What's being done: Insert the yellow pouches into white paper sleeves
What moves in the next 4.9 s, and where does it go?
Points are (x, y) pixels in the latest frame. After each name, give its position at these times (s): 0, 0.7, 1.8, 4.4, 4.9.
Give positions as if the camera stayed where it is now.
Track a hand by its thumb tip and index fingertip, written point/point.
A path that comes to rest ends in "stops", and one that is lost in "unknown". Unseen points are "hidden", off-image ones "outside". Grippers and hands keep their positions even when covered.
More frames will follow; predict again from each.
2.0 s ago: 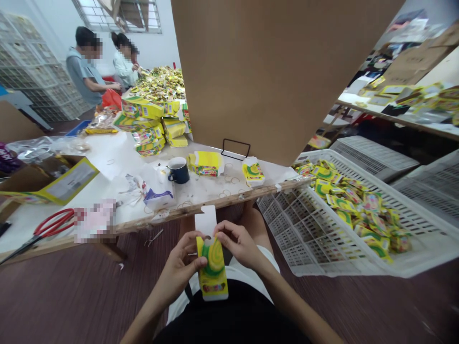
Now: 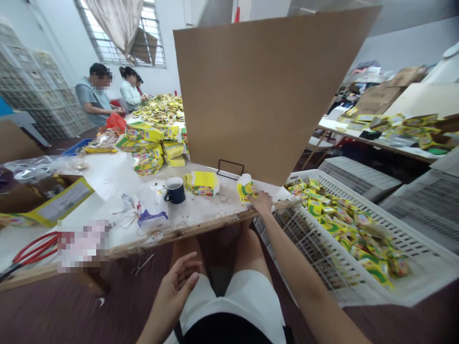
yellow paper carton: (246, 189) (189, 260) (192, 262) hidden (192, 328)
left hand: (198, 272)/(198, 255) (181, 259)/(195, 250) (190, 264)/(179, 248) unknown
right hand: (248, 195)/(256, 193) (197, 263)/(201, 262) (198, 267)/(202, 268) unknown

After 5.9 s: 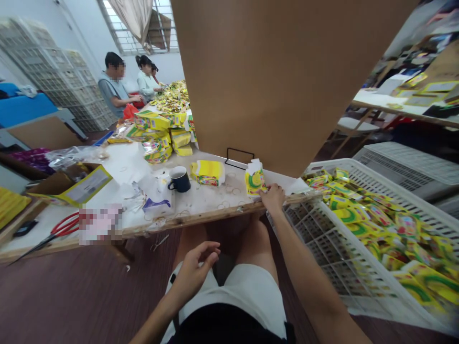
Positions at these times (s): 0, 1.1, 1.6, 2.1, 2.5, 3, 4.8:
yellow paper carton: (255, 179) (214, 267) (201, 272) (212, 251) (211, 280) (210, 278) hidden
left hand: (219, 254)/(221, 248) (218, 246)/(230, 264) (208, 252)/(214, 256) (209, 256)/(202, 242) (211, 280)/(209, 251) (212, 272)/(213, 247) (206, 302)/(213, 270)
right hand: (261, 189)/(268, 186) (231, 253)/(228, 250) (214, 262)/(213, 251) (219, 246)/(219, 247) (224, 257)/(219, 257) (227, 253)/(218, 252) (260, 183)/(263, 182)

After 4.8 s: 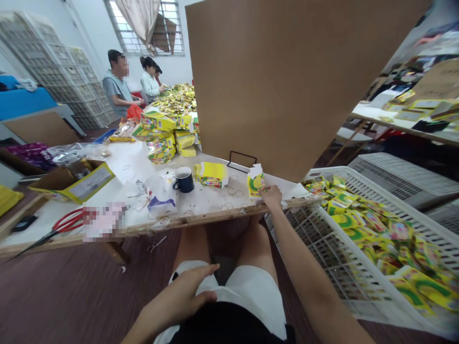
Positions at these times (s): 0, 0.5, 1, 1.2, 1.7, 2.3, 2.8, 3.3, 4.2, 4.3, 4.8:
yellow paper carton: (255, 182) (203, 243) (197, 259) (201, 262) (197, 260) (197, 254) (206, 247) (212, 263) (218, 265) (252, 226) hidden
left hand: (214, 297)/(219, 266) (194, 237)/(205, 227) (195, 238)/(211, 243) (200, 241)/(213, 254) (200, 242)/(214, 244) (198, 241)/(202, 236) (201, 245)/(193, 224) (208, 259)/(202, 227) (213, 257)/(212, 236) (211, 255)/(206, 229) (205, 251)/(206, 238)
right hand: (262, 185)/(266, 184) (215, 242)/(218, 247) (212, 239)/(209, 229) (215, 237)/(215, 237) (206, 255)/(208, 246) (207, 245)/(215, 222) (213, 241)/(213, 227) (219, 238)/(216, 227) (223, 241)/(219, 238) (262, 224)/(257, 224) (251, 192)/(255, 188)

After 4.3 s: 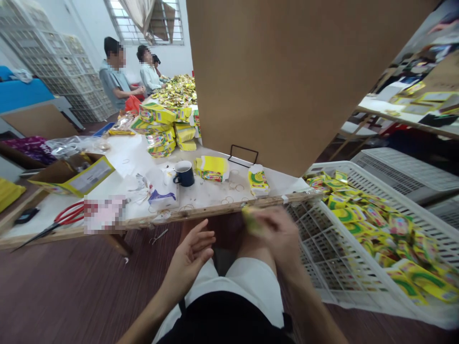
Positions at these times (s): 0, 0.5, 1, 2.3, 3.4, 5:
yellow paper carton: (257, 178) (257, 178) (257, 177) (198, 249) (215, 256) (212, 262)
left hand: (212, 248)/(207, 223) (206, 244)/(207, 231) (210, 245)/(212, 237) (198, 233)/(205, 238) (211, 256)/(206, 225) (211, 251)/(211, 234)
right hand: (263, 219)/(259, 219) (252, 188)/(256, 183) (255, 180)/(257, 183) (207, 241)/(205, 233) (222, 231)/(218, 219) (213, 238)/(212, 238)

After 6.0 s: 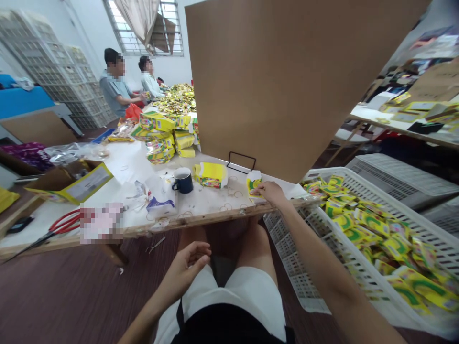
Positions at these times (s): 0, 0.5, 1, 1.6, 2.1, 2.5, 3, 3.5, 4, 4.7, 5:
yellow paper carton: (254, 184) (201, 252) (200, 258) (203, 249) (210, 261) (215, 276) (212, 266) (212, 270) hidden hidden hidden
left hand: (209, 257)/(211, 249) (193, 239)/(215, 245) (200, 248)/(213, 251) (202, 249)/(204, 240) (203, 261)/(202, 231) (210, 276)/(209, 256) (207, 260)/(207, 237) (207, 261)/(207, 236) (209, 258)/(201, 228) (207, 254)/(206, 238) (207, 254)/(207, 240)
right hand: (255, 184)/(257, 187) (203, 276)/(197, 260) (216, 242)/(213, 247) (209, 243)/(206, 251) (217, 247)/(213, 231) (219, 246)/(221, 256) (221, 242)/(214, 242) (216, 245)/(213, 237) (304, 201)/(310, 196) (252, 195)/(258, 195) (252, 197)/(255, 198)

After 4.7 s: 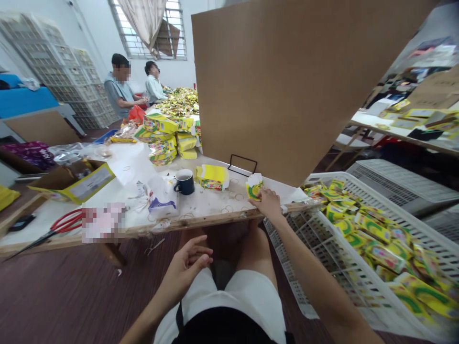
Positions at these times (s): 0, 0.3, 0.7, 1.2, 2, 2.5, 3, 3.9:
yellow paper carton: (255, 187) (255, 187) (197, 248) (206, 264) (201, 269) (206, 257) (214, 261) (212, 267)
left hand: (209, 254)/(208, 238) (209, 254)/(209, 241) (195, 239)/(200, 230) (206, 266)/(219, 262) (197, 251)/(215, 258) (205, 251)/(212, 246) (210, 263)/(208, 242) (211, 260)/(211, 236)
right hand: (253, 197)/(259, 197) (253, 199)/(257, 200) (216, 260)/(212, 271) (219, 254)/(213, 233) (210, 261)/(206, 243) (215, 246)/(212, 251) (223, 247)/(218, 241) (217, 252)/(214, 238)

